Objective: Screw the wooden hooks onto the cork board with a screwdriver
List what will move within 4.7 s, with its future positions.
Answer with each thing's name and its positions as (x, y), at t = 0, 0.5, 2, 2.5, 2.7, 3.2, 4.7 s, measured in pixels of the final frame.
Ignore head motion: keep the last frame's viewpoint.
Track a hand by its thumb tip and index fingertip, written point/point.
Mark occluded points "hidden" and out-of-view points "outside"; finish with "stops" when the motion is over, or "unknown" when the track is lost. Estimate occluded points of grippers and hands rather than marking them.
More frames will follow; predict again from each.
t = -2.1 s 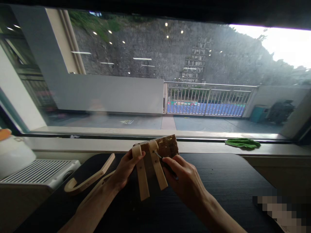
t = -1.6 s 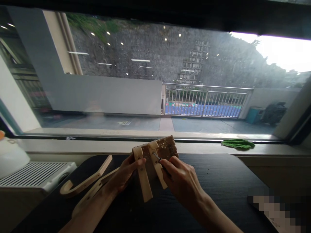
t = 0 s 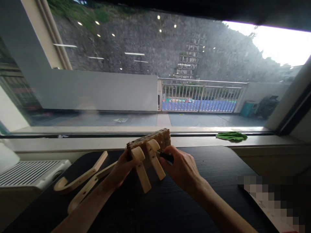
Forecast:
right hand: (164, 159)/(167, 155) (168, 156)/(168, 153) (167, 160)/(167, 158) (165, 160)/(168, 157) (169, 163)/(167, 155) (167, 158)/(170, 162) (175, 157)/(170, 154)

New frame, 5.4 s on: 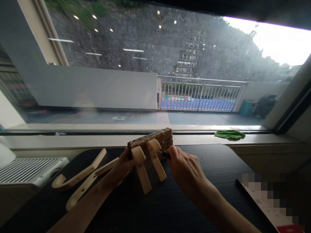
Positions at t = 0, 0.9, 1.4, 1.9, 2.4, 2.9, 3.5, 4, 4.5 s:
cork board with two wooden hooks attached: (151, 155) (150, 155) (151, 155) (156, 163) (155, 163) (159, 167) (164, 180) stops
black-handled screwdriver: (165, 154) (166, 154) (167, 155) (156, 179) (159, 175) (173, 157) (168, 161) stops
left hand: (143, 157)/(144, 146) (144, 158)/(144, 147) (141, 154)/(142, 147) (145, 152)/(150, 153) (143, 152)/(149, 153) (145, 151)/(152, 154) (120, 153)/(118, 158) (110, 184)/(109, 187) (120, 167)/(119, 170)
right hand: (174, 157)/(170, 157) (175, 158)/(168, 153) (176, 156)/(174, 159) (161, 182)/(152, 173) (161, 179)/(153, 171) (175, 167)/(168, 156) (168, 169)/(166, 163) (168, 169)/(166, 165) (168, 168)/(167, 166)

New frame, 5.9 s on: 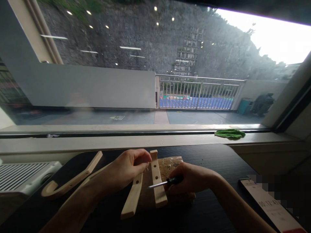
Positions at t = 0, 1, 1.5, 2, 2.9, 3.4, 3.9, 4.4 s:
black-handled screwdriver: (169, 182) (173, 157) (174, 155) (183, 142) (169, 162) (166, 163) (165, 164) (162, 162)
small metal screw: (147, 168) hidden hidden hidden (158, 176) stops
left hand: (149, 164)/(153, 166) (161, 173)/(169, 167) (162, 176)/(168, 172) (158, 176)/(165, 179) (156, 177)/(161, 178) (156, 176)/(158, 179) stops
right hand: (171, 195)/(168, 192) (171, 165)/(170, 166) (174, 164)/(172, 158) (189, 139)/(189, 134) (174, 161)/(170, 161) (168, 160)/(166, 160) (167, 161)/(165, 162) (165, 161)/(163, 160)

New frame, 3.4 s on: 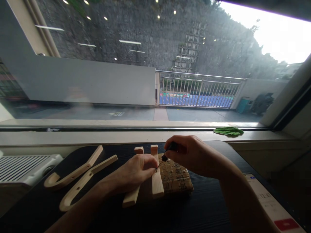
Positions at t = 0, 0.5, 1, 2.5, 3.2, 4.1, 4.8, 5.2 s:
black-handled screwdriver: (166, 156) (165, 157) (163, 155) (158, 151) (157, 152) (158, 153) (157, 153) (159, 151)
right hand: (168, 153)/(167, 154) (167, 154)/(165, 155) (165, 154)/(164, 153) (162, 146)/(152, 138) (163, 148)/(151, 139) (165, 151)/(151, 142) (164, 151)/(148, 142) (166, 150)/(152, 140)

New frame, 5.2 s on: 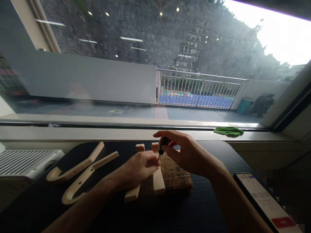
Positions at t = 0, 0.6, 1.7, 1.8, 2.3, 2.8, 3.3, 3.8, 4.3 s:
right hand: (167, 147)/(154, 137) (165, 147)/(154, 134) (160, 144)/(153, 134) (160, 145)/(157, 135) (162, 147)/(151, 135) (157, 146)/(157, 135) (159, 145)/(154, 135) (162, 145)/(151, 135) (158, 145)/(157, 135)

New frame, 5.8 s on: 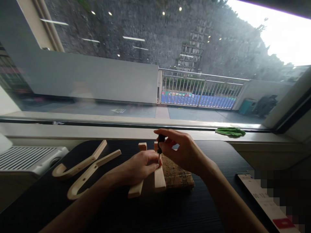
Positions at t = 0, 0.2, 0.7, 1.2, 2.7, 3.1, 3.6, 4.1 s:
right hand: (163, 145)/(154, 133) (163, 144)/(157, 134) (163, 142)/(154, 134) (163, 142)/(155, 135) (161, 144)/(152, 134) (159, 143)/(160, 136) (163, 141)/(154, 132) (161, 142)/(155, 134)

